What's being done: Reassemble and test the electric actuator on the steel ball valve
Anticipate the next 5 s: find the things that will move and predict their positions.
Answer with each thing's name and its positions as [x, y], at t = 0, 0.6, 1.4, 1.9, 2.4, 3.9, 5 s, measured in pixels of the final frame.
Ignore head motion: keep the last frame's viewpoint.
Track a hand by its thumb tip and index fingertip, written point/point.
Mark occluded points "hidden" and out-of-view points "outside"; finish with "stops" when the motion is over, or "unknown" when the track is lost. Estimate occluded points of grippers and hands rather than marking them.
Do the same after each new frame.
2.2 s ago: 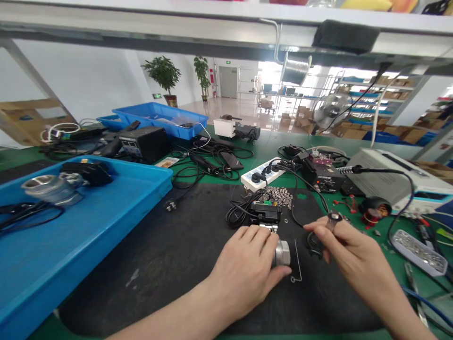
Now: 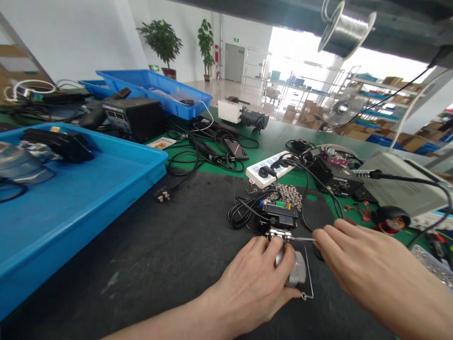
silver open-end wrench: [319, 241] [312, 247] [312, 239] [306, 236] hidden [321, 229] [281, 234]
left hand: [299, 295]/[293, 250] [298, 292]/[290, 249] [298, 292]/[290, 251] [280, 256]/[287, 250] [284, 258]/[288, 249] [301, 285]/[292, 256] [301, 295]/[287, 253]
right hand: [342, 257]/[326, 260] [306, 248]/[313, 258] [333, 251]/[321, 256] [320, 241]/[317, 252] unknown

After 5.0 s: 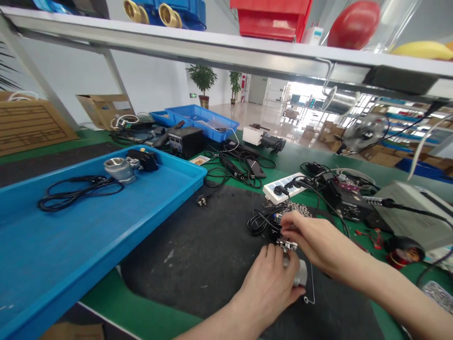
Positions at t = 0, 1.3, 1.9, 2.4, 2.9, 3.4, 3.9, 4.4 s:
steel ball valve with electric actuator: [287, 246] [287, 241] [289, 245] [291, 252] [288, 245] [289, 256] [288, 243] [289, 243]
silver open-end wrench: [287, 235] [294, 236] [288, 232] [263, 227] [271, 225] [270, 216] [325, 250] [325, 256]
left hand: [303, 292]/[293, 256] [308, 290]/[293, 253] [304, 289]/[294, 256] [302, 288]/[302, 254] [298, 290]/[296, 260] [301, 290]/[300, 250] [301, 289]/[294, 253] [303, 287]/[294, 253]
right hand: [289, 233]/[284, 230] [304, 221]/[319, 243] [290, 203]/[304, 228] [241, 218]/[260, 231] [257, 222]/[269, 237] [259, 209]/[255, 200] [331, 251]/[322, 246] [328, 260]/[330, 264]

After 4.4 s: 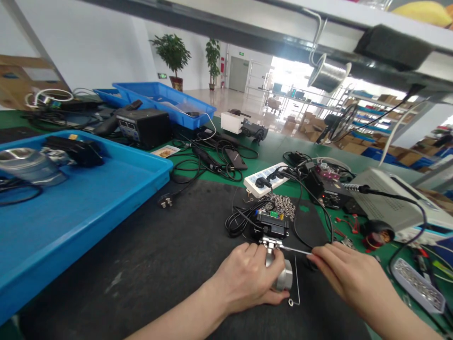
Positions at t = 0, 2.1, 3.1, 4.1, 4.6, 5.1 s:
steel ball valve with electric actuator: [272, 245] [186, 271] [193, 296] [193, 296] [192, 296] [189, 298]
silver open-end wrench: [310, 253] hidden outside stops
small steel nut: hidden [245, 305] hidden outside hidden hidden
left hand: [288, 295]/[277, 256] [199, 292]/[211, 289] [248, 332]/[258, 310] outside [176, 312]/[186, 307] [165, 329]/[180, 313]

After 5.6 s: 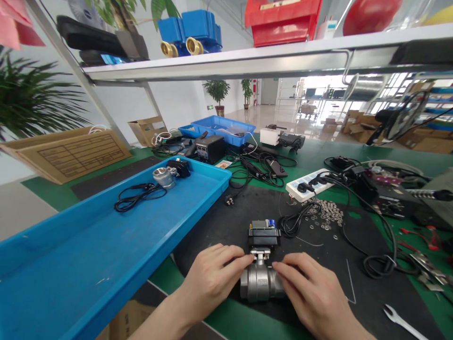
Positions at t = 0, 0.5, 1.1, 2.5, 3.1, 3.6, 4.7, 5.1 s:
steel ball valve with electric actuator: [260, 257] [264, 254] [274, 254] [281, 260] [278, 257] stops
left hand: [242, 268]/[253, 262] [255, 299]/[254, 262] [261, 291]/[262, 260] [279, 279]/[288, 280] [269, 262]/[268, 263] [267, 267]/[275, 262] [264, 267]/[275, 261] [252, 257]/[257, 244]
right hand: [285, 280]/[273, 264] [286, 292]/[278, 269] [292, 302]/[288, 271] [356, 312]/[348, 304] [282, 259]/[283, 262] [283, 261]/[280, 269] [287, 262]/[282, 268] [286, 260]/[283, 268]

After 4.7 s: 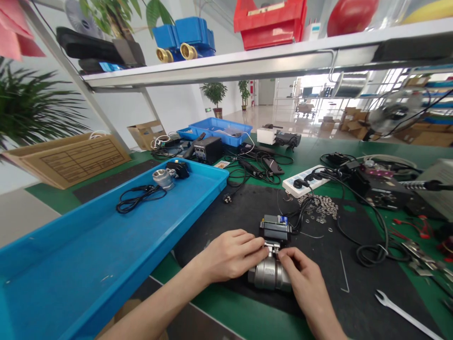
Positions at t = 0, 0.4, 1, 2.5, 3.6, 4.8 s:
steel ball valve with electric actuator: [272, 248] [271, 250] [272, 248] [273, 247] [286, 263] [271, 256]
silver open-end wrench: [408, 318] [408, 318] [408, 318] [408, 318] [430, 329] [320, 267]
left hand: [259, 258]/[270, 252] [247, 249]/[252, 236] [262, 273]/[262, 256] [276, 249]/[252, 225] [288, 257]/[270, 231] [285, 286]/[281, 263]
right hand: [281, 253]/[278, 260] [281, 252]/[278, 260] [278, 252]/[276, 258] [362, 296]/[364, 287] [421, 336]/[419, 324] [331, 282]/[327, 266]

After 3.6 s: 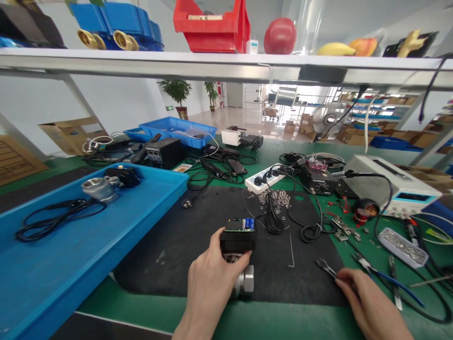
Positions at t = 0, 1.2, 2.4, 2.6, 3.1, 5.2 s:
steel ball valve with electric actuator: [238, 257] [226, 254] [233, 254] stops
silver open-end wrench: [343, 280] [248, 252] [251, 256] [244, 253] [240, 249] [249, 243]
left hand: [241, 251]/[226, 230] [237, 279]/[232, 258] [247, 295]/[235, 256] [246, 295]/[236, 256] [245, 296]/[234, 268] [242, 280]/[241, 263]
right hand: [339, 287]/[340, 279] [270, 263]/[269, 250] [266, 265]/[259, 261] [276, 263]/[263, 255] [275, 258]/[263, 266] [253, 254]/[261, 266]

